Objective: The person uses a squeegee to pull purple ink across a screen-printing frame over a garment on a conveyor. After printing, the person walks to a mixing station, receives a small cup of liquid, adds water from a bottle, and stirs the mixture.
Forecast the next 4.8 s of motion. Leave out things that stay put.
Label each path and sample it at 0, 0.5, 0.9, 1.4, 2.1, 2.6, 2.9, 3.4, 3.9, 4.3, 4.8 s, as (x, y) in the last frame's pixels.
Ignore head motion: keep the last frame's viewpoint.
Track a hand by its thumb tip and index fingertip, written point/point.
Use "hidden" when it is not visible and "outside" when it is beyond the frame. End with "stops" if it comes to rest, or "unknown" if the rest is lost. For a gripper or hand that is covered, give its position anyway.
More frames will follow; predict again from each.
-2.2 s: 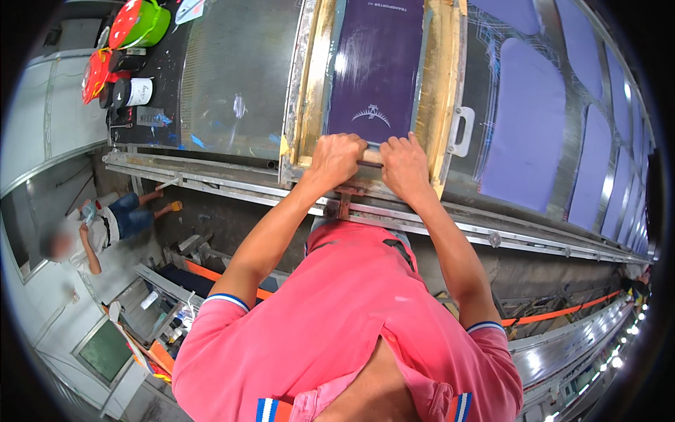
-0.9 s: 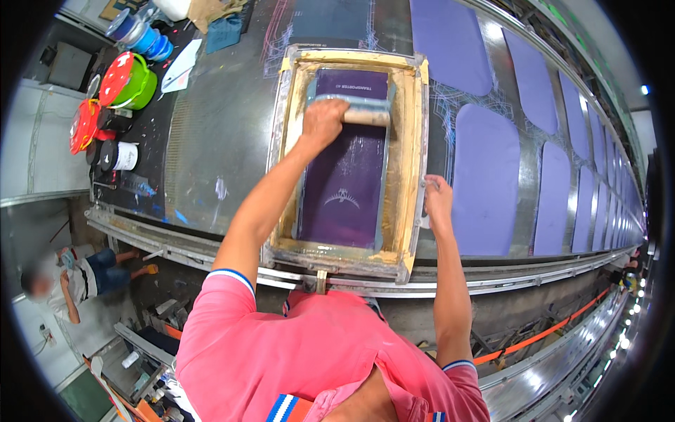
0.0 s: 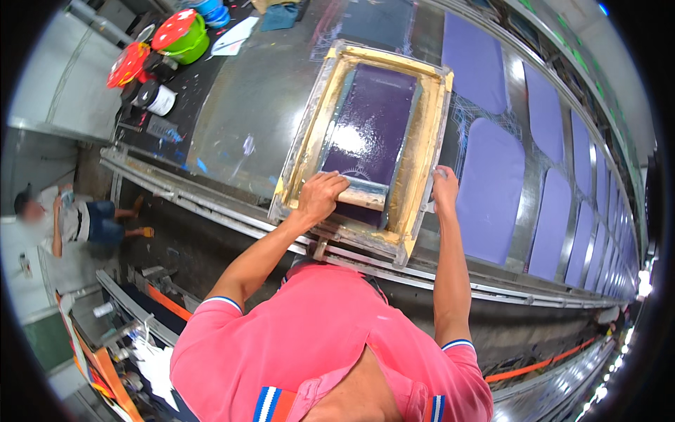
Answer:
wooden-handled squeegee: (350, 194) (297, 139) (376, 192) (430, 169) (400, 210) hidden hidden hidden hidden hidden hidden
screen-printing frame with purple mesh and white handle: (366, 142) (359, 156) stops
left hand: (336, 187)/(347, 180) (300, 157)/(293, 145) (375, 169)/(379, 164) (284, 251)/(282, 239) (238, 279)/(236, 265) (184, 258)/(183, 250) (141, 243)/(146, 240) (99, 204)/(101, 196) (81, 189)/(81, 183) (79, 190)/(79, 184) (82, 207)/(84, 201)
right hand: (436, 174)/(436, 168) (428, 199)/(436, 195) (379, 187)/(389, 184) (436, 167)/(448, 173) (337, 183)/(354, 177) (168, 154)/(173, 149) (110, 195)/(111, 193) (88, 187)/(89, 186) (65, 191)/(60, 190) (67, 192)/(65, 190) (74, 199)/(71, 201)

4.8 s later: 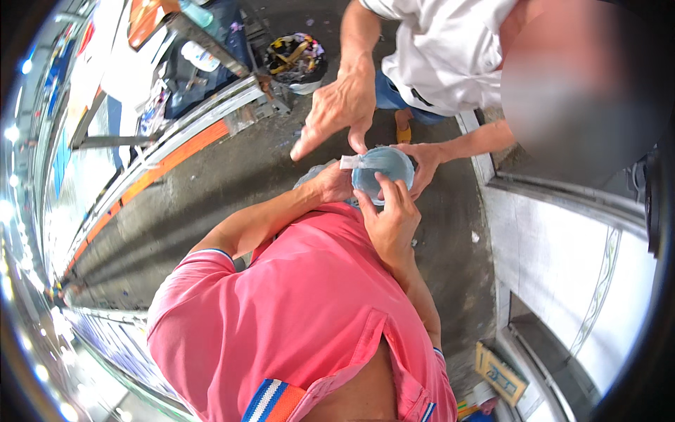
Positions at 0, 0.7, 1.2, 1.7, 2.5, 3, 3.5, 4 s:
small plastic cup of pale blue ink: (382, 174) (318, 58) outside outside outside outside outside outside
white plastic stirring stick: (359, 162) (311, 18) outside outside outside outside outside outside
left hand: (362, 156)/(379, 162) (294, 63)/(314, 58) (292, 6)/outside outside outside outside outside outside
right hand: (357, 194)/(374, 174) (335, 37)/(336, 33) outside outside outside outside outside outside

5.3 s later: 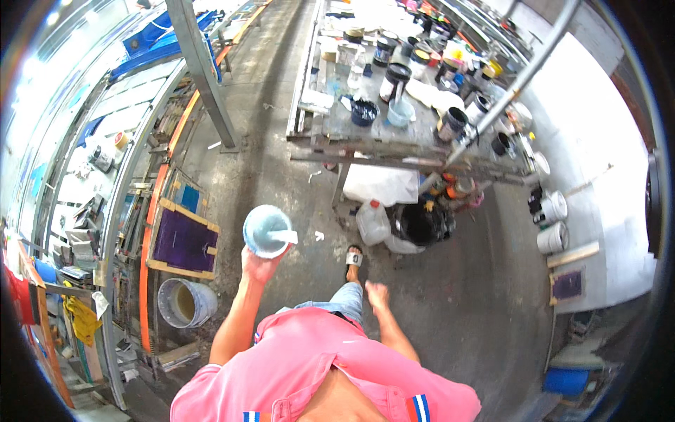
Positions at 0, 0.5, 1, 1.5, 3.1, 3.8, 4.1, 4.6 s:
small plastic cup of pale blue ink: (267, 231) (274, 268) (276, 250) (289, 224) (297, 231) (297, 209) (293, 201) (289, 194)
white plastic stirring stick: (282, 235) (289, 279) (298, 249) (305, 223) (317, 226) (315, 202) (307, 195) (301, 188)
clear plastic water bottle: (356, 74) (360, 64) (356, 61) (328, 232) (307, 249) (326, 209) (347, 190) (380, 142)
left hand: (251, 236)/(263, 223) (259, 279)/(264, 262) (260, 256)/(267, 241) (266, 231)/(280, 221) (277, 240)/(289, 229) (281, 220)/(291, 208) (283, 209)/(292, 196) (280, 203)/(284, 190)
right hand: (364, 282)/(366, 290) (345, 79)/(363, 70) (362, 69)/(365, 60) (344, 230)/(338, 230) (307, 226)/(308, 247) (313, 202)/(313, 218) (320, 196)/(321, 210) (368, 165)/(368, 151)

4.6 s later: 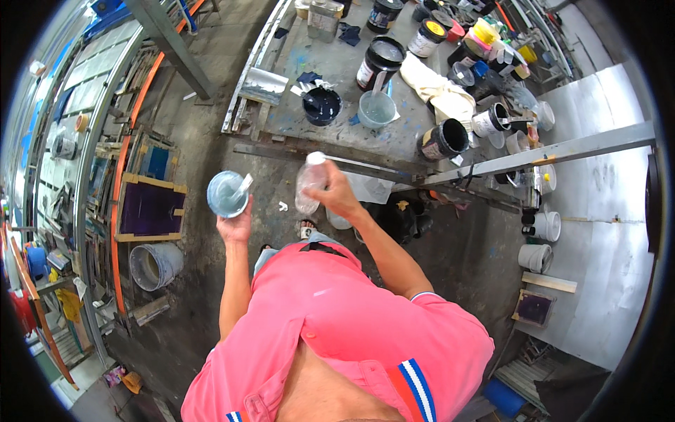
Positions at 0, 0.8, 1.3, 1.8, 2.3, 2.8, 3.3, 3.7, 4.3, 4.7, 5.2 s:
small plastic cup of pale blue ink: (228, 194) (213, 209) (215, 195) (218, 191) (220, 192) (222, 207) (224, 213) (238, 211) (247, 206) stops
white plastic stirring stick: (243, 187) (228, 201) (227, 192) (222, 190) (184, 198) (215, 225) (213, 221) (222, 221) (244, 229) (243, 216) (245, 211)
clear plastic water bottle: (310, 184) (413, 131) (400, 137) stops
left hand: (218, 205)/(224, 189) (201, 222)/(207, 206) (197, 207)/(208, 189) (194, 204)/(208, 184) (190, 202)/(210, 185) (199, 216)/(216, 201) (198, 223)/(217, 207) (213, 224)/(229, 205) (219, 216)/(240, 200) stops
right hand: (305, 191)/(313, 166) (412, 129)/(428, 133) (244, 185)/(253, 181) (228, 171)/(238, 167) (191, 195)/(183, 190) (215, 213)/(223, 210) (225, 211)/(225, 210) (233, 210)/(232, 207) (257, 222)/(248, 222) (255, 207)/(255, 206) (258, 200)/(260, 197)

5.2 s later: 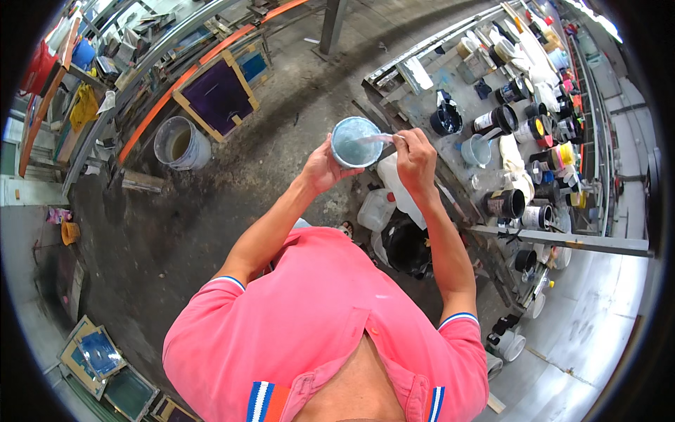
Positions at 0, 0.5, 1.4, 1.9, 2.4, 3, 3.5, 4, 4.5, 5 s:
white plastic stirring stick: (377, 138) (379, 144) (369, 150) (367, 137) (378, 144) (361, 142) (377, 154) (367, 156) (373, 140) (381, 134)
right hand: (397, 137)/(397, 138) (393, 143)/(395, 143) (384, 150)/(384, 146) (384, 140)/(385, 137) (391, 146)/(392, 143) (377, 148)/(376, 144) (390, 150)/(392, 154) (385, 153)/(385, 153) (385, 144)/(387, 143) (395, 139)/(396, 138)

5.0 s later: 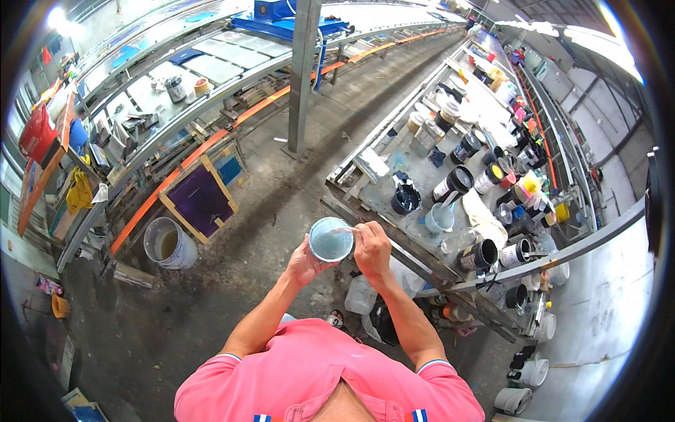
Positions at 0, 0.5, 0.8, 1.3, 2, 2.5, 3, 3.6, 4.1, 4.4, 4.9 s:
white plastic stirring stick: (343, 230) (344, 243) (348, 233) (345, 241) (351, 244) (347, 243) (337, 254) (342, 241) (348, 235) (343, 237) (351, 249)
right hand: (355, 232)/(356, 231) (360, 237)/(360, 237) (363, 232)/(364, 233) (356, 239)/(358, 238) (365, 238)/(365, 237) (364, 239)/(365, 240) (351, 255)/(347, 251) (353, 239)/(354, 237) (363, 235)/(363, 235) (360, 238)/(361, 237) (360, 246)/(362, 245)

